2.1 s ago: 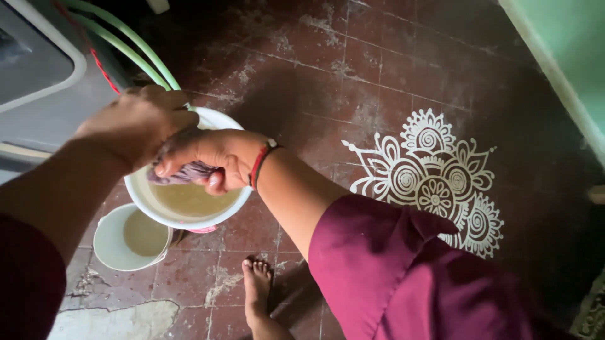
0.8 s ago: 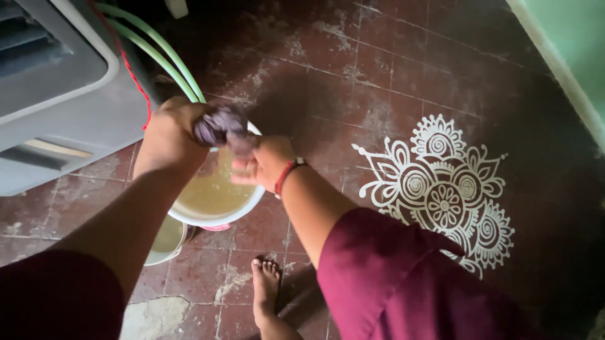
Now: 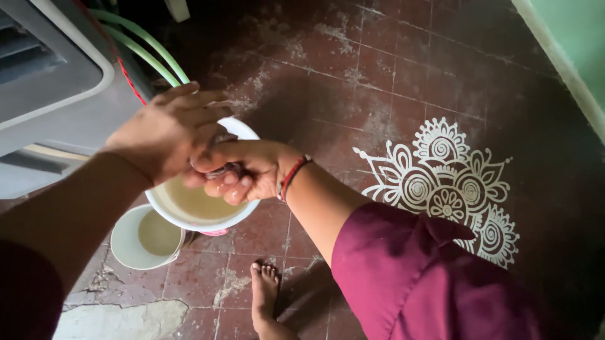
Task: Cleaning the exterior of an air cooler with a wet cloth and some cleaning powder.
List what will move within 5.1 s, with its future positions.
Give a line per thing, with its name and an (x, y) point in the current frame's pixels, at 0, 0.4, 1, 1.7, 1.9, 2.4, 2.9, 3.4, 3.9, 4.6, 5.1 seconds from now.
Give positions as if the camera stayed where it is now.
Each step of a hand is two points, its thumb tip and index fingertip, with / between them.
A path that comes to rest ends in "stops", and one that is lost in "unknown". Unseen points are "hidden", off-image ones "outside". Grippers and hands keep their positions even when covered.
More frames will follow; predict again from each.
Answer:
mauve wet cloth: (219, 170) (192, 155) (199, 173) (185, 139) (197, 130) (216, 170) (190, 146) (199, 144) (207, 141) (208, 145) (211, 171)
left hand: (205, 149)/(225, 132) (183, 161)/(180, 149) (189, 176)/(198, 180) (186, 172)/(176, 142) (174, 127)/(167, 117) (197, 158)/(208, 142) (177, 163)/(178, 149) (199, 175)/(200, 172) (217, 169)/(212, 150) (192, 116)/(196, 102) (182, 152)/(190, 142)
right hand: (205, 161)/(201, 169) (199, 174)/(197, 164) (197, 148)/(199, 148) (197, 153)/(194, 106) (237, 114)/(239, 99) (191, 166)/(192, 171) (195, 161)/(197, 157) (201, 144)/(208, 139) (213, 143)/(211, 122) (196, 102)/(159, 150) (182, 185)/(198, 173)

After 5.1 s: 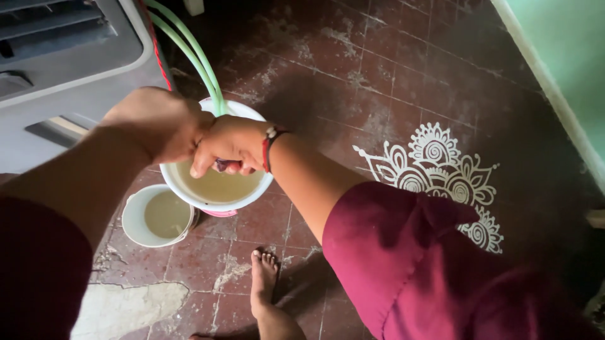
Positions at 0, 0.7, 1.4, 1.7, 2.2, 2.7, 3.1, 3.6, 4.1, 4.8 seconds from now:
mauve wet cloth: (223, 164) (218, 126) (205, 113) (169, 90) outside hidden hidden hidden hidden hidden
left hand: (196, 144)/(204, 134) (205, 155)/(212, 149) (211, 151)/(201, 116) (161, 99)/(155, 90) outside unknown
right hand: (194, 176)/(211, 165) (225, 127)/(221, 125) (223, 119)/(220, 104) (202, 95)/(195, 78) (5, 17)/outside unknown

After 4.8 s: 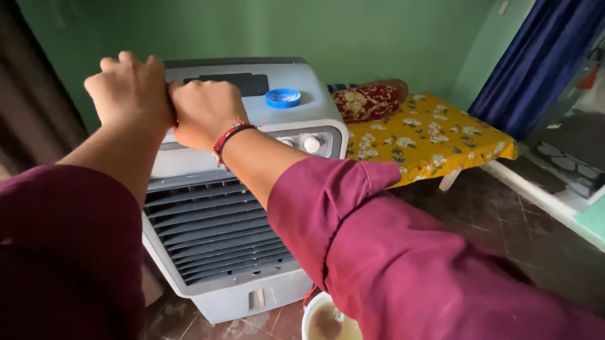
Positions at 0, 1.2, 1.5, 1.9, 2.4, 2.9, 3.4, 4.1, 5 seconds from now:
mauve wet cloth: (172, 104) (194, 86) (182, 78) (202, 104) (212, 106) (231, 105) (227, 117) (204, 129) (230, 112)
left hand: (164, 102)/(148, 76) (181, 57)/(182, 62) (170, 33)/(176, 37) (207, 61)/(189, 40) (214, 66)/(219, 76) (213, 83)/(200, 79) (222, 112)/(214, 91) (196, 126)/(203, 106) (237, 105)/(227, 107)
right hand: (182, 116)/(183, 104) (208, 81)/(207, 86) (183, 85)/(182, 75) (223, 68)/(221, 60) (222, 76)/(230, 71) (260, 67)/(261, 74) (238, 102)/(245, 89) (225, 120)/(227, 105) (245, 87)/(253, 87)

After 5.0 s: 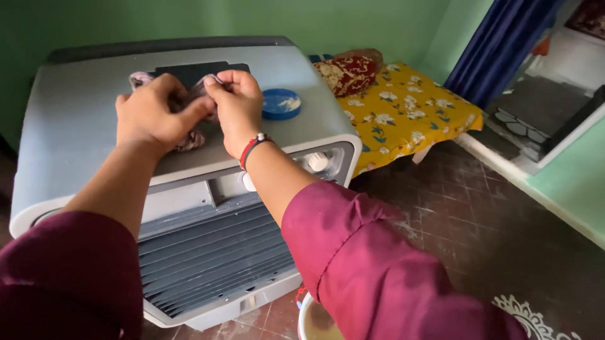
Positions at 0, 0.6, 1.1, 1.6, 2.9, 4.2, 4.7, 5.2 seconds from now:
mauve wet cloth: (192, 109) (148, 131) (169, 131) (194, 142) (179, 113) (128, 121) stops
blue plastic lid holding cleaning powder: (280, 103) (280, 103) (280, 103) (280, 103) (280, 103) (222, 114) (230, 113) (223, 109)
left hand: (200, 100)/(188, 102) (125, 67)/(132, 64) (192, 86)/(192, 88) (217, 105)/(221, 105) (196, 82)/(203, 90) (185, 92)/(176, 78) (205, 101)/(203, 88) (185, 97)/(178, 76)
right hand: (208, 77)/(218, 76) (144, 102)/(142, 110) (208, 40)/(201, 50) (224, 100)/(219, 94) (290, 93)/(295, 92) (246, 119)/(245, 113) (231, 128)/(239, 101) (228, 121)/(239, 111)

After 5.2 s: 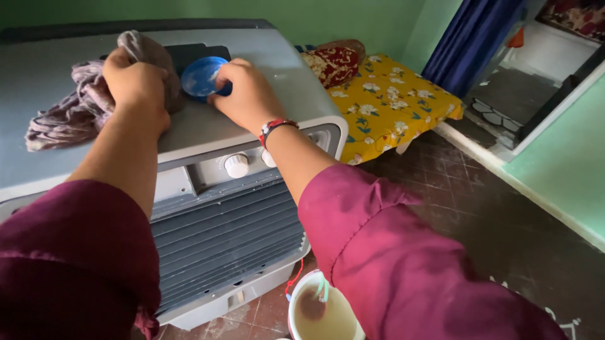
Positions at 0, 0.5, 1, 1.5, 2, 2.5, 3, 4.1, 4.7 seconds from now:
mauve wet cloth: (95, 99) (109, 97) (112, 96) (97, 95) (90, 96) (94, 98) (85, 97) (98, 99) (97, 100)
blue plastic lid holding cleaning powder: (205, 77) (214, 73) (227, 85) (203, 82) (200, 94) (215, 104) (203, 98) (220, 92) (220, 92)
left hand: (162, 73)/(154, 50) (200, 93)/(199, 68) (213, 100)/(221, 82) (152, 31)/(172, 48) (107, 31)/(153, 49) (125, 43)/(154, 53) (142, 48)/(154, 62) (97, 40)/(156, 52) (99, 36)/(148, 62)
right hand: (210, 99)/(222, 87) (217, 96)/(226, 82) (218, 93)/(222, 81) (209, 99)/(220, 88) (211, 95)/(225, 92) (230, 115)/(254, 100) (222, 101)/(237, 80) (228, 60)/(237, 57) (166, 62)/(177, 56)

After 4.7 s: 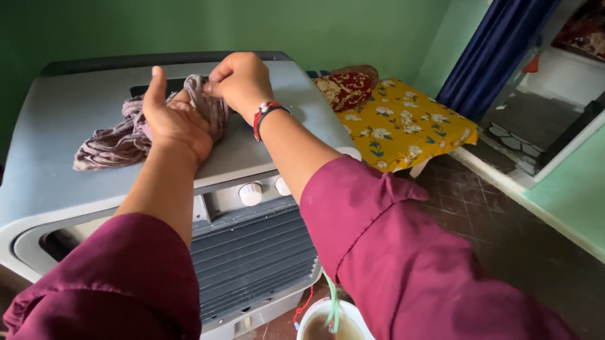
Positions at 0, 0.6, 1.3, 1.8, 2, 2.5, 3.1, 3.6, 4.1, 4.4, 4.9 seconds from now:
mauve wet cloth: (142, 123) (150, 121) (158, 126) (152, 121) (154, 119) (164, 118) (207, 99) (165, 100) (138, 117) (132, 132) (98, 128)
left hand: (149, 67)/(189, 89) (196, 89)/(202, 87) (188, 76)/(219, 87) (160, 77)/(212, 79) (171, 77)/(214, 82) (210, 72)/(241, 87) (186, 95)/(156, 61) (91, 86)/(66, 70) (107, 102)/(77, 85) (140, 144)/(131, 113) (164, 120)/(153, 106)
right hand: (205, 89)/(215, 84) (214, 75)/(217, 83) (224, 109)/(187, 74) (204, 70)/(207, 73) (232, 121)/(223, 98) (235, 114)/(221, 95) (255, 78)/(267, 68) (231, 84)/(222, 70) (233, 108)/(223, 103) (228, 142)/(222, 136) (208, 124)/(200, 124)

